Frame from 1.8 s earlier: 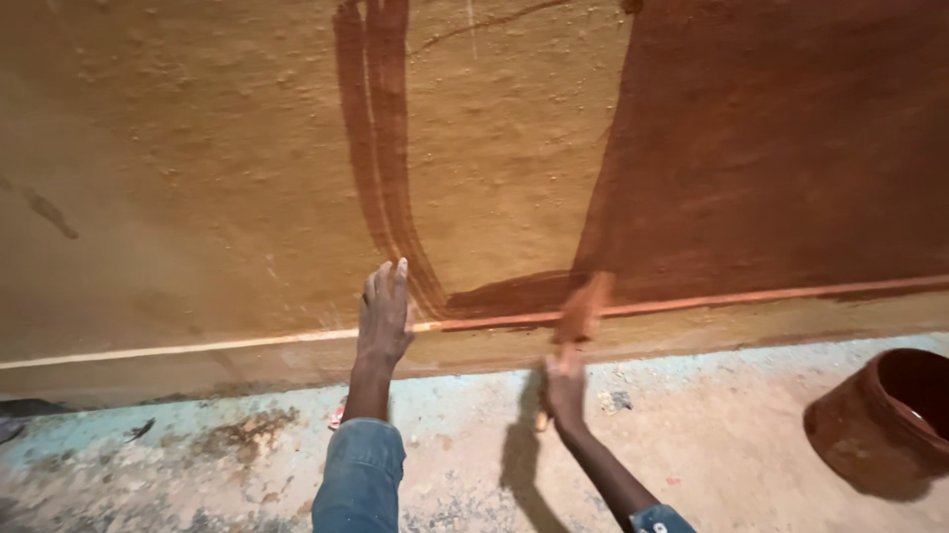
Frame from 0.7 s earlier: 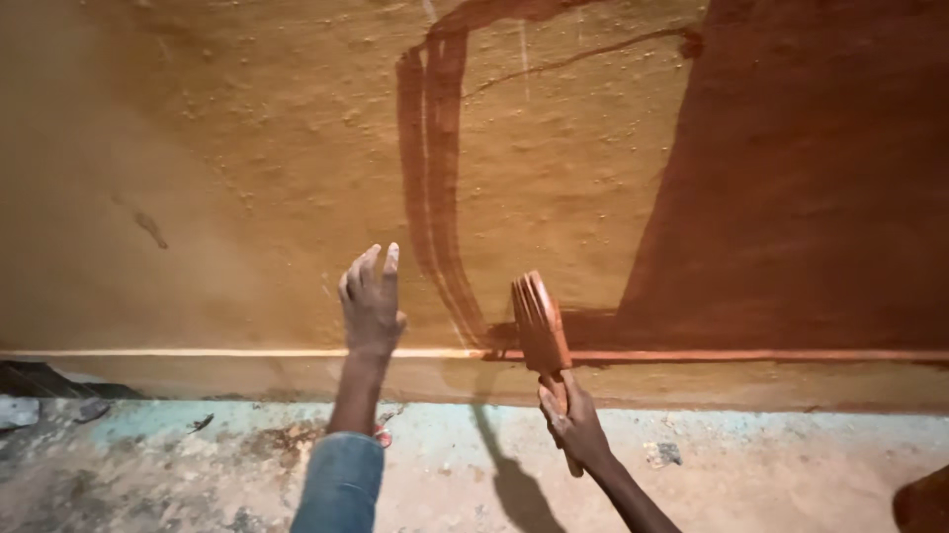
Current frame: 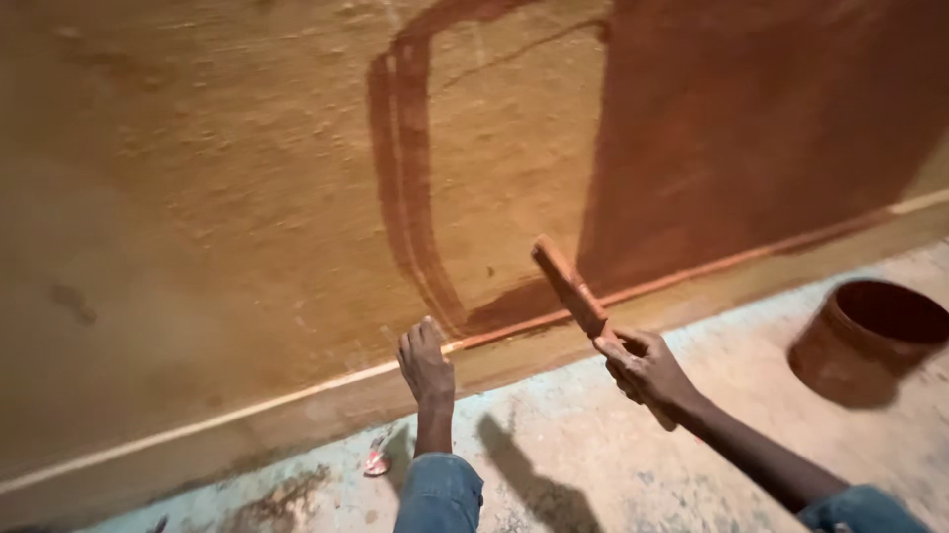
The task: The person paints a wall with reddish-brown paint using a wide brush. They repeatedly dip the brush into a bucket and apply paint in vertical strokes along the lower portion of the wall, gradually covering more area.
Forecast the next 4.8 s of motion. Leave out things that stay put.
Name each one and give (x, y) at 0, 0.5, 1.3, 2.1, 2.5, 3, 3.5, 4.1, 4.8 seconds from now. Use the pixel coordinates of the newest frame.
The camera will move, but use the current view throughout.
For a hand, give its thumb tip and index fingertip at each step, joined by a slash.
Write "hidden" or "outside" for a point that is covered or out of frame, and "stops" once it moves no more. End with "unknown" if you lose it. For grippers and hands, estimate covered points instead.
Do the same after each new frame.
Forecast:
wide paintbrush coated in reddish-brown paint: (584, 306) (556, 336) (585, 302) (544, 327) (574, 307) (683, 279) (557, 307) (584, 299) (510, 306)
left hand: (436, 357)/(425, 322) (449, 370)/(440, 324) (478, 375)/(478, 309) (482, 366)/(482, 303) (472, 363)/(479, 305) (507, 354)/(515, 294) (472, 334)/(496, 282) (448, 382)/(456, 308) (459, 418)/(439, 325)
right hand: (600, 344)/(606, 362) (571, 364)/(576, 346) (586, 327)/(593, 321) (546, 359)/(553, 342) (579, 334)/(580, 334) (668, 305)/(677, 314) (569, 344)/(570, 336) (592, 329)/(588, 324) (526, 339)/(537, 331)

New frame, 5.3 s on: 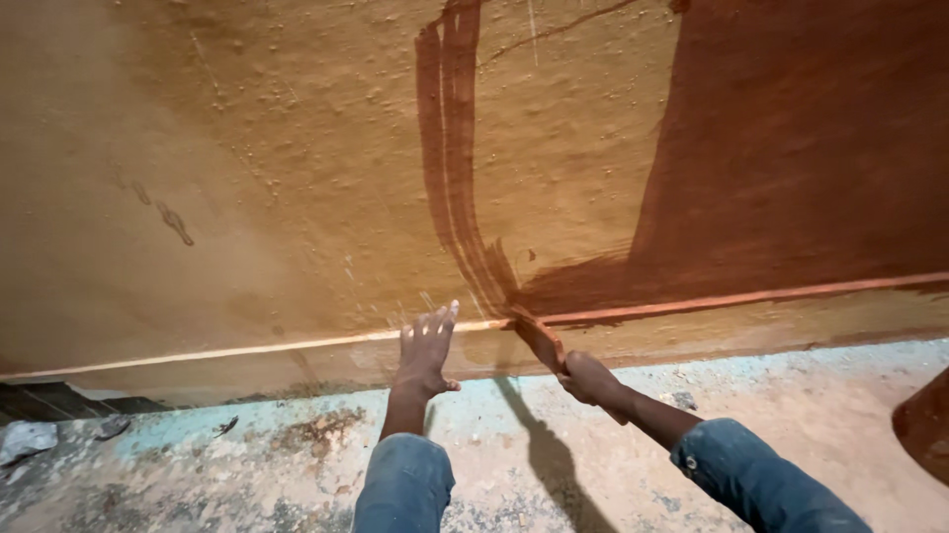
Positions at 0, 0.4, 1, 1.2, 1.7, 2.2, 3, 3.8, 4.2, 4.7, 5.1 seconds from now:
wide paintbrush coated in reddish-brown paint: (544, 345) (550, 314) (678, 303) (649, 300) (516, 326) (462, 287) (465, 329) (471, 361) (479, 354) (568, 345) (580, 339)
left hand: (460, 392)/(453, 305) (473, 386)/(451, 299) (488, 355)/(463, 276) (492, 356)/(456, 274) (474, 369)/(442, 282) (420, 372)/(383, 298) (415, 379)/(409, 308) (437, 383)/(425, 306) (443, 387)/(435, 309) (458, 386)/(459, 305) (446, 389)/(448, 311)
right hand: (560, 374)/(569, 382) (561, 342)/(575, 341) (661, 322)/(658, 335) (637, 321)/(632, 332) (519, 348)/(525, 356) (465, 325)/(479, 323) (472, 378)/(484, 366) (469, 388)/(473, 397) (482, 354)/(471, 326) (570, 351)/(558, 371) (579, 348)/(564, 368)

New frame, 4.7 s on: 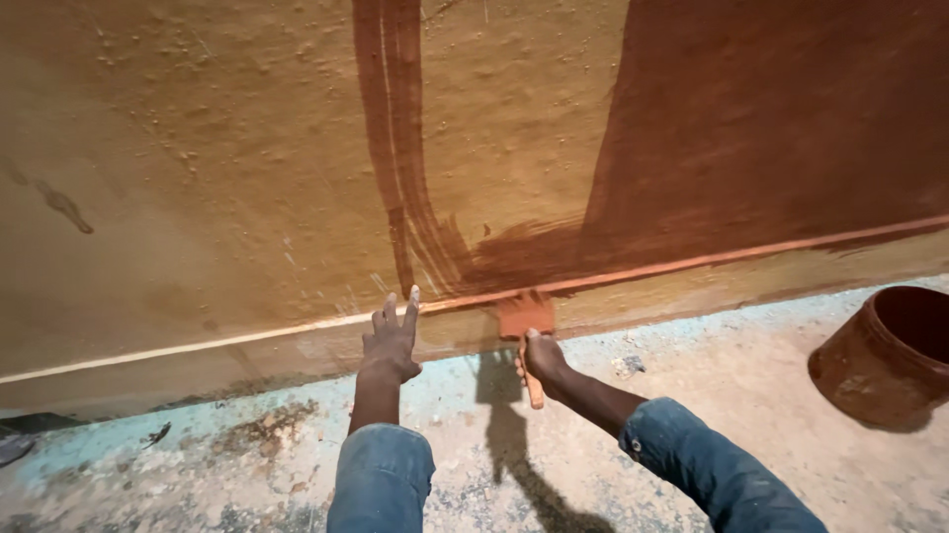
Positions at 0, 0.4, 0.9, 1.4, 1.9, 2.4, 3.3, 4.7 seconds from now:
wide paintbrush coated in reddish-brown paint: (526, 321) (536, 315) (419, 351) (459, 325) (485, 319) (403, 353) (833, 366) (922, 359)
left hand: (419, 373)/(414, 289) (406, 377)/(403, 296) (360, 403)/(350, 341) (363, 402)/(349, 323) (368, 398)/(351, 330) (367, 393)/(357, 329) (677, 360)/(687, 326) (939, 360)/(876, 308)
right hand: (528, 327)/(517, 348) (536, 324)/(522, 344) (423, 354)/(419, 377) (465, 332)/(457, 358) (476, 336)/(479, 353) (403, 372)/(413, 384) (857, 427)/(880, 419) outside

